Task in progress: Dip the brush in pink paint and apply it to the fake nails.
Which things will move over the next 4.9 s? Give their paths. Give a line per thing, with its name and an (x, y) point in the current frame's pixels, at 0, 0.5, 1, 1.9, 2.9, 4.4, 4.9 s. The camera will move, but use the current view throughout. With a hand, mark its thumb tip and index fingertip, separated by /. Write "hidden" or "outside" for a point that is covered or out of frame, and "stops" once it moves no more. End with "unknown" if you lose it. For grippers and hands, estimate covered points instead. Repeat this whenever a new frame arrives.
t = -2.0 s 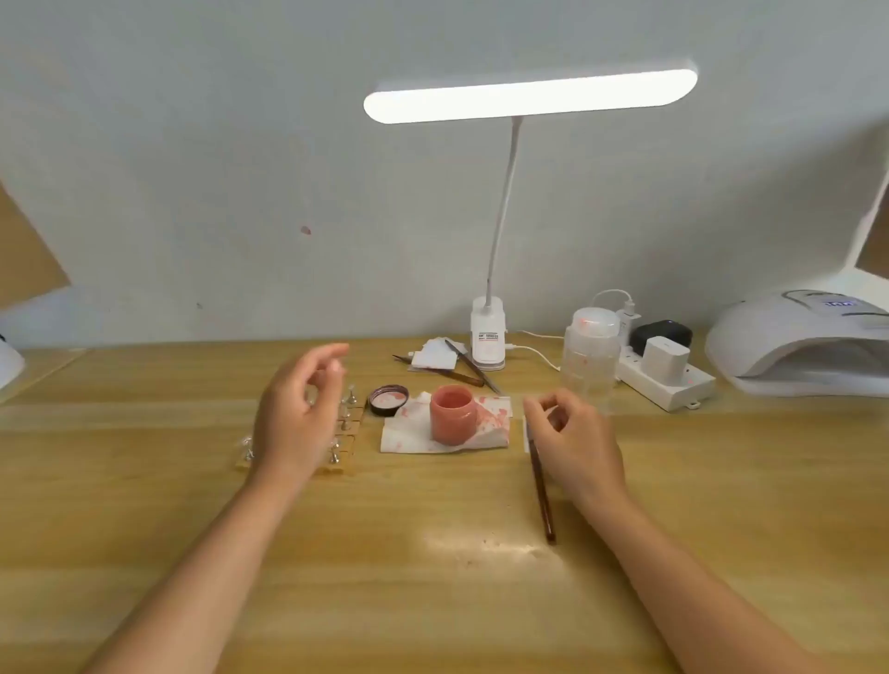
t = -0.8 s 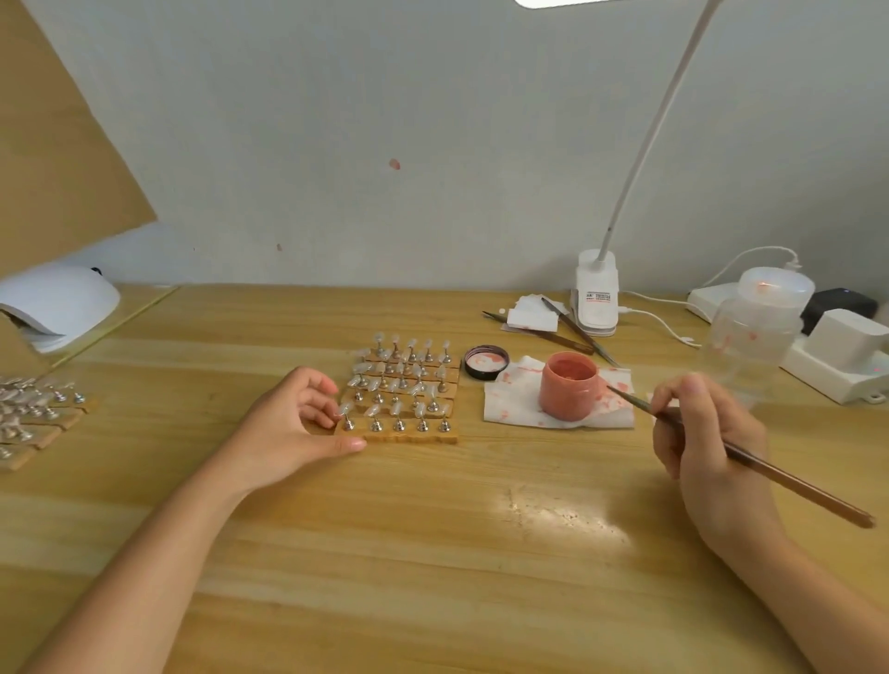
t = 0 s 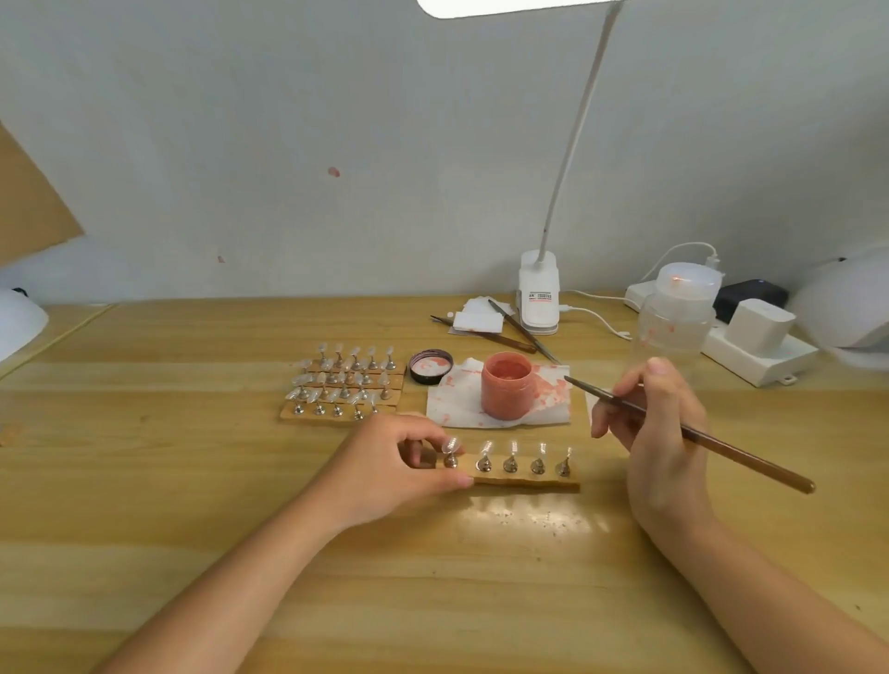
brown-handled nail brush: (690, 434) (702, 413) (557, 305) (583, 308) (619, 295) (623, 491) (630, 494)
wooden holder strip with five fake nails: (508, 474) (550, 448) (534, 447) (534, 448) (534, 448) (533, 459) (531, 457)
left hand: (479, 481)/(470, 452) (518, 461)/(513, 434) (506, 459)/(492, 439) (503, 461)/(494, 437) (502, 457)/(495, 432) (503, 453)/(500, 445) (502, 454)/(506, 446)
right hand: (646, 370)/(608, 399) (672, 340)/(638, 398) (497, 289)/(534, 329) (542, 274)/(559, 324) (582, 253)/(579, 314) (560, 425)/(520, 459) (561, 425)/(522, 464)

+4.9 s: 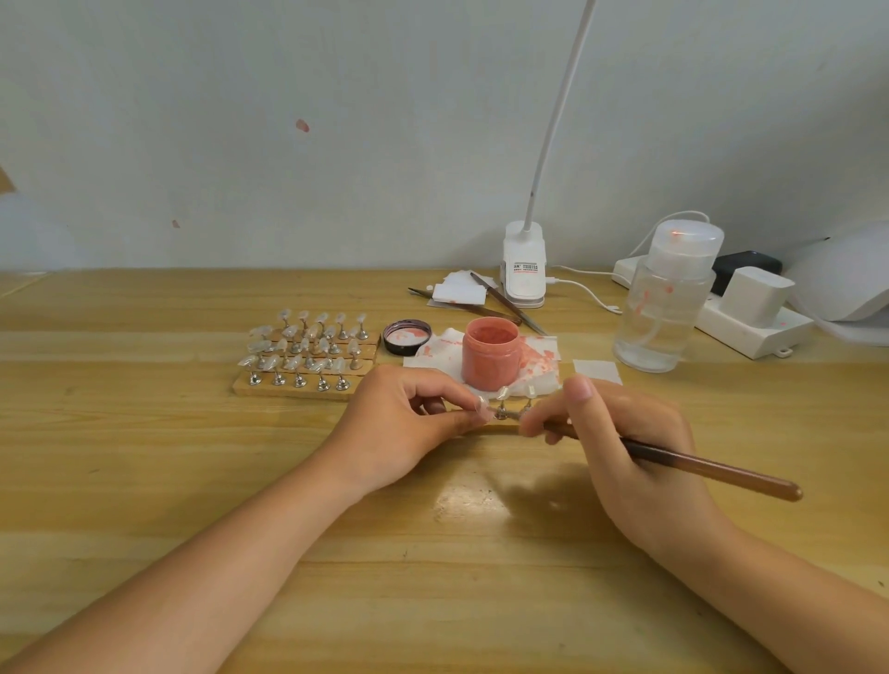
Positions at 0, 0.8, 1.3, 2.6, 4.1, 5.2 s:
brown-handled nail brush: (645, 452) (635, 450) (640, 451) (643, 449) (653, 440) (619, 466)
right hand: (564, 374)/(515, 426) (555, 378)/(513, 423) (554, 380)/(513, 431) (552, 380)/(516, 426) (570, 364)/(528, 408) (527, 404)/(510, 425)

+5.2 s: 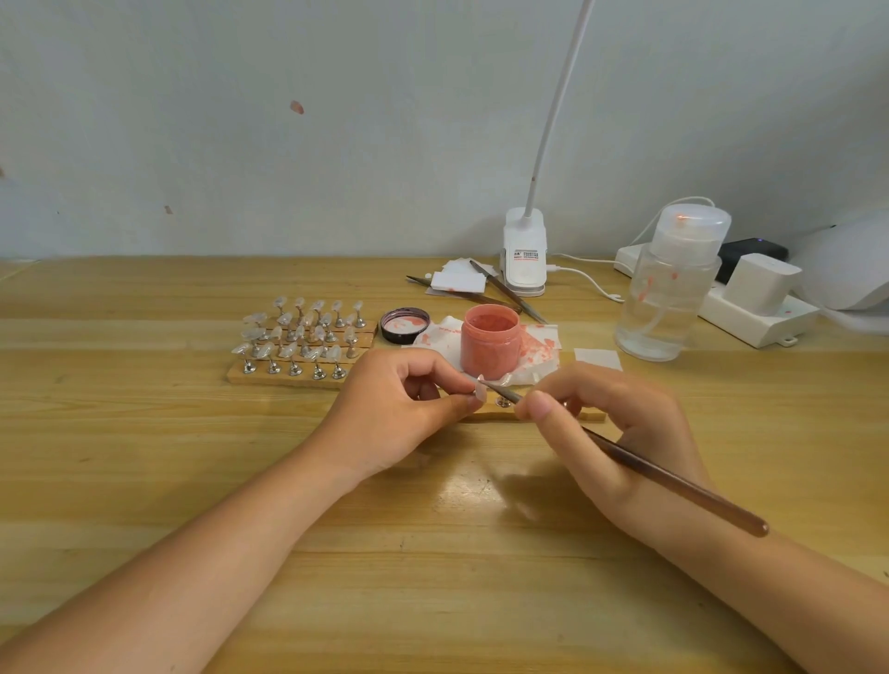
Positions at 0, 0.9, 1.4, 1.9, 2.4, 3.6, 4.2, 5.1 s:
brown-handled nail brush: (622, 454) (629, 441) (640, 450) (644, 451) (641, 445) (622, 440) (636, 447) (639, 438)
left hand: (490, 401)/(486, 398) (488, 399)/(481, 395) (488, 394)/(477, 396) (488, 398)/(478, 397) (488, 398)/(477, 397) (489, 399)/(482, 398) (487, 399)/(485, 396) (488, 383)/(492, 376)
right hand: (528, 391)/(510, 413) (558, 367)/(518, 409) (557, 371)/(518, 421) (559, 369)/(517, 425) (563, 363)/(521, 422) (552, 366)/(515, 409) (555, 370)/(512, 421) (562, 368)/(519, 417)

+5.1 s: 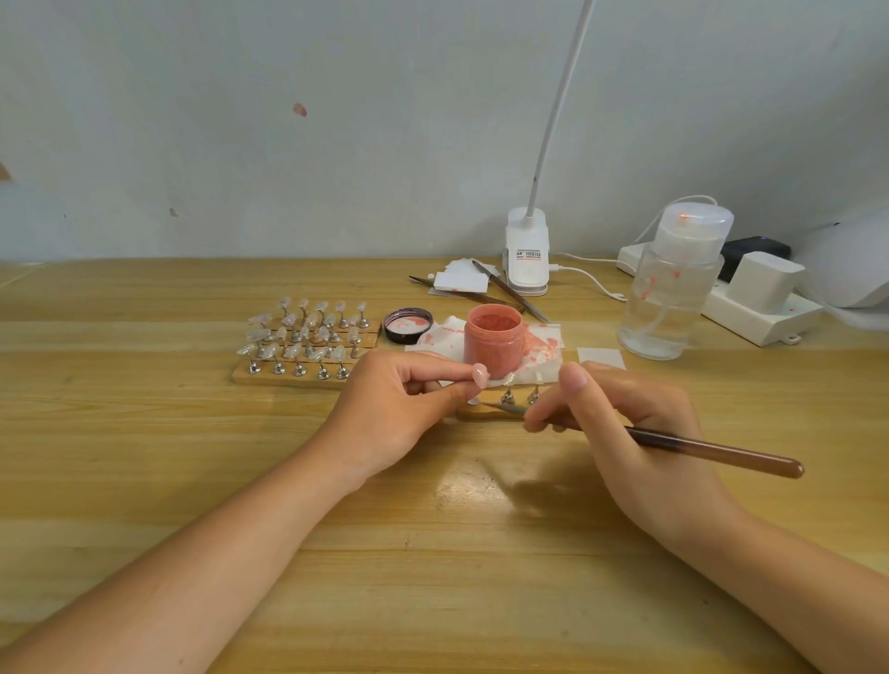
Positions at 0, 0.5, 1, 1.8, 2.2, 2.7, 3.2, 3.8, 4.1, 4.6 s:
left hand: (491, 382)/(495, 375) (487, 393)/(494, 380) (480, 396)/(493, 388) (486, 393)/(496, 380) (494, 391)/(497, 380) (499, 386)/(486, 387) (497, 398)/(488, 395) (493, 400)/(482, 399) (490, 399)/(481, 396) (499, 395)/(489, 392)
right hand: (565, 367)/(522, 416) (552, 369)/(514, 418) (550, 369)/(517, 419) (566, 364)/(526, 417) (559, 366)/(523, 420) (574, 353)/(531, 399) (550, 367)/(512, 415) (564, 364)/(520, 417) (557, 364)/(516, 409) (546, 376)/(512, 428)

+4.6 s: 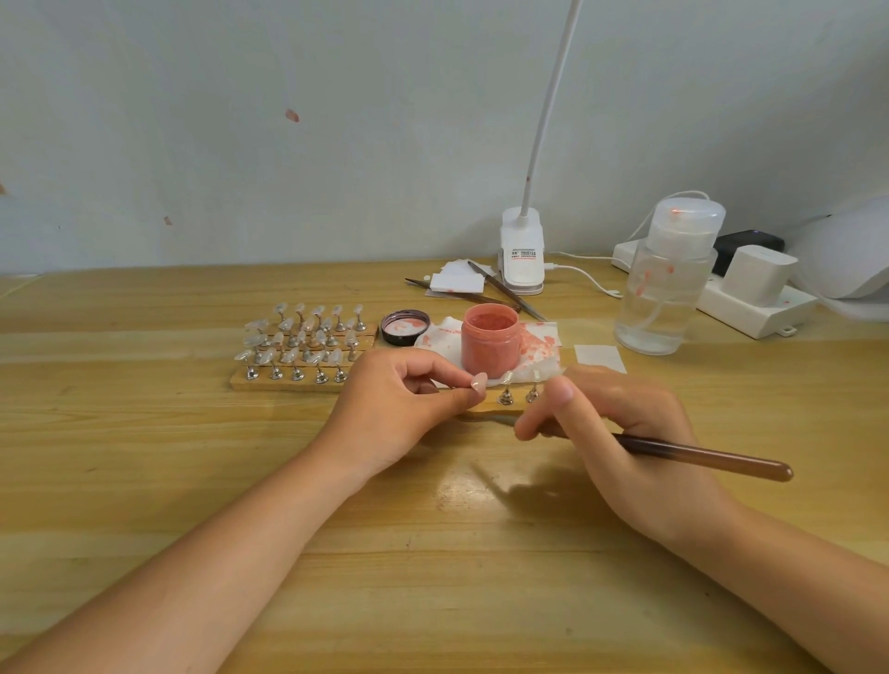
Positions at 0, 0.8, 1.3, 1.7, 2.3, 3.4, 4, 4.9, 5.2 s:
brown-handled nail brush: (636, 445) (619, 427) (623, 424) (640, 433) (641, 434) (622, 435) (623, 433) (638, 432) (634, 430)
left hand: (497, 394)/(486, 391) (489, 397)/(494, 390) (481, 397)/(489, 391) (486, 390)/(492, 380) (483, 394)/(493, 384) stops
right hand: (543, 373)/(510, 425) (545, 364)/(514, 407) (550, 361)/(515, 403) (551, 365)/(519, 425) (554, 366)/(520, 419) (539, 366)/(507, 407) (541, 366)/(509, 418) (553, 362)/(518, 417) (555, 359)/(518, 409)

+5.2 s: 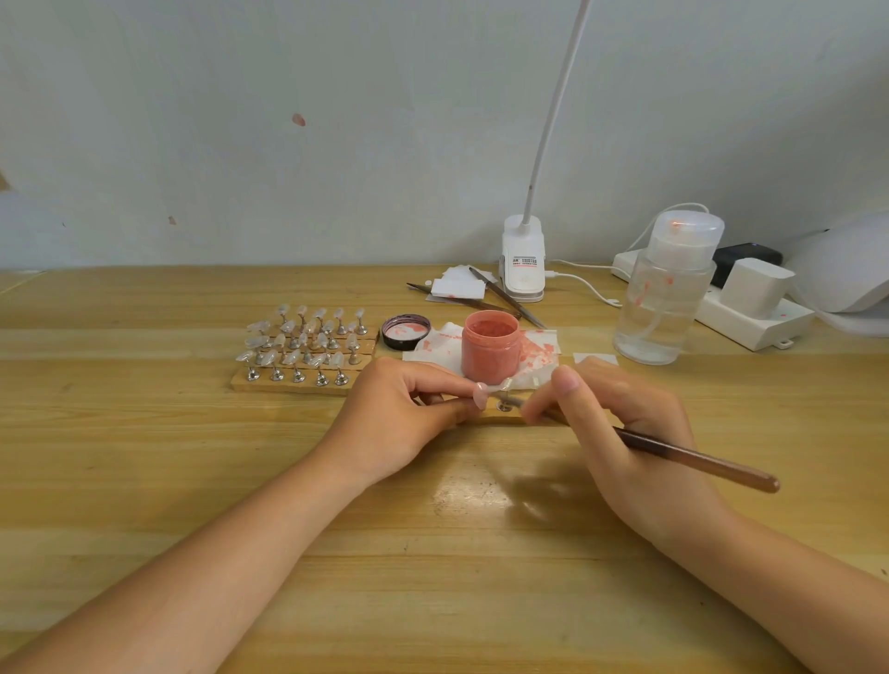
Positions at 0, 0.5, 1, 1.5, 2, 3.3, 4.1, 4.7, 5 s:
left hand: (484, 406)/(497, 395) (489, 401)/(483, 402) (490, 405)/(484, 402) (487, 406)/(482, 402) (486, 405)/(480, 404) (493, 399)/(493, 388) (483, 405)/(489, 403) (480, 406)/(492, 396) (481, 405)/(493, 396)
right hand: (555, 368)/(518, 416) (575, 358)/(531, 411) (543, 372)/(509, 411) (537, 373)/(507, 414) (542, 375)/(510, 419) (550, 363)/(515, 394) (557, 368)/(518, 424) (549, 373)/(515, 425) (547, 376)/(514, 422)

